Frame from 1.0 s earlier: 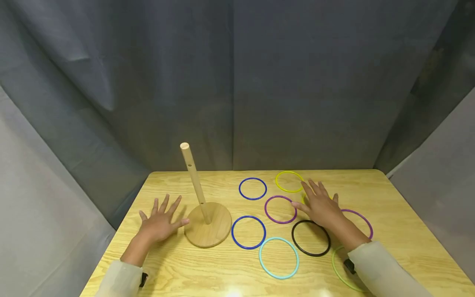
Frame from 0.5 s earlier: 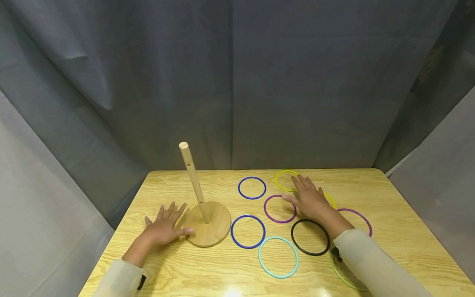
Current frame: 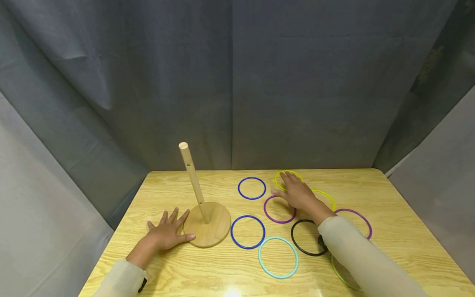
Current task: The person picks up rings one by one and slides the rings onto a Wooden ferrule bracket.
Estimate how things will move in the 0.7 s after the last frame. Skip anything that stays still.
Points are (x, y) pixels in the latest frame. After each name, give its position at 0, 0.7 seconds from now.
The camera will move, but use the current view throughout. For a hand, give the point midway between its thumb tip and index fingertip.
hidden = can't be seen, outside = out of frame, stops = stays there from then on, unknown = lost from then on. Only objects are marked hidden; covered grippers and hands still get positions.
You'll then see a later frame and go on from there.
right hand: (282, 180) (268, 176)

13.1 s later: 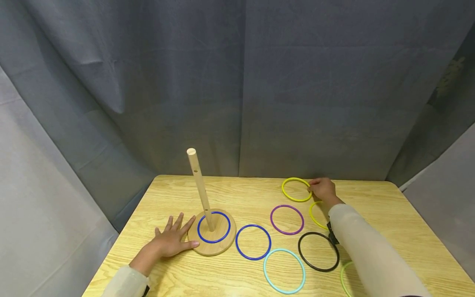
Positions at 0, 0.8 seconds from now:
yellow ring: (297, 190) (285, 186)
right hand: (314, 185) (302, 180)

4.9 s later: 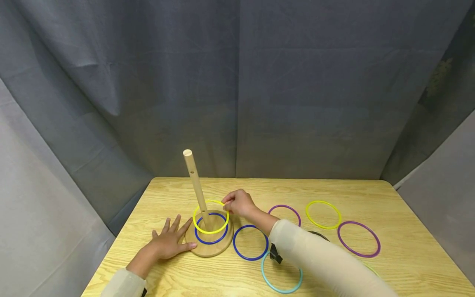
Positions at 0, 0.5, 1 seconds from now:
yellow ring: (212, 216) (213, 225) (212, 226)
right hand: (231, 205) (232, 213) (231, 216)

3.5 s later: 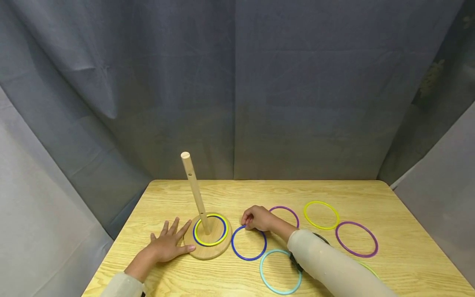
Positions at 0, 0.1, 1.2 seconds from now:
blue ring: (249, 243) (249, 243) (236, 210)
right hand: (252, 225) (252, 225) (247, 196)

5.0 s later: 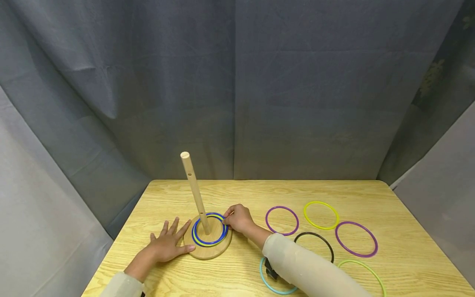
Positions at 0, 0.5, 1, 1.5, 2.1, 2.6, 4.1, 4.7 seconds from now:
small purple ring: (282, 221) (282, 221) (282, 221) (282, 221) (282, 221) (282, 221) (272, 219) (257, 207)
right hand: (231, 219) (234, 217) (247, 211) (267, 203) (283, 200) (286, 206) (284, 206) (271, 195)

